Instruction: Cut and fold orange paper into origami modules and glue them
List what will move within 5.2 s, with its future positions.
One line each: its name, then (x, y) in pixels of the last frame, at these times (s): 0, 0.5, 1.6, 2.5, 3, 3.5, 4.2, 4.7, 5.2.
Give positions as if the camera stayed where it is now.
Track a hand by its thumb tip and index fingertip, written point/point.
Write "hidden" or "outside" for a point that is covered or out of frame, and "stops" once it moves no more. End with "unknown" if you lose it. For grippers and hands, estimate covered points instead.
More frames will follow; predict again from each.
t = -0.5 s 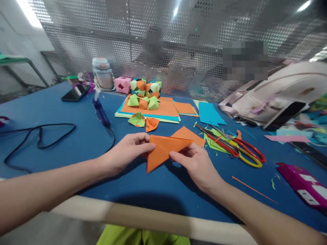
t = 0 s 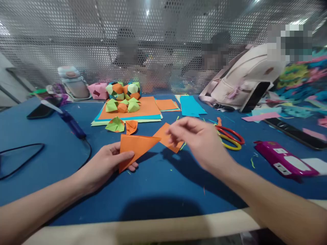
folded orange paper triangle: (135, 148) (130, 148) (147, 147) (141, 147) (141, 147) (141, 149) (142, 151) (143, 153) (145, 155)
scissors with yellow and red handles: (226, 137) hidden hidden (201, 158) (201, 159) (202, 160) (197, 161) (193, 162) (188, 163)
left hand: (138, 152)/(139, 151) (138, 154)/(138, 153) (156, 143)/(159, 147) (148, 146)/(150, 153) (147, 147)/(149, 154) (148, 147)/(152, 153) (150, 149)/(152, 157) (152, 151)/(153, 160) (153, 155)/(157, 162)
right hand: (171, 125)/(170, 133) (204, 132)/(199, 130) unknown

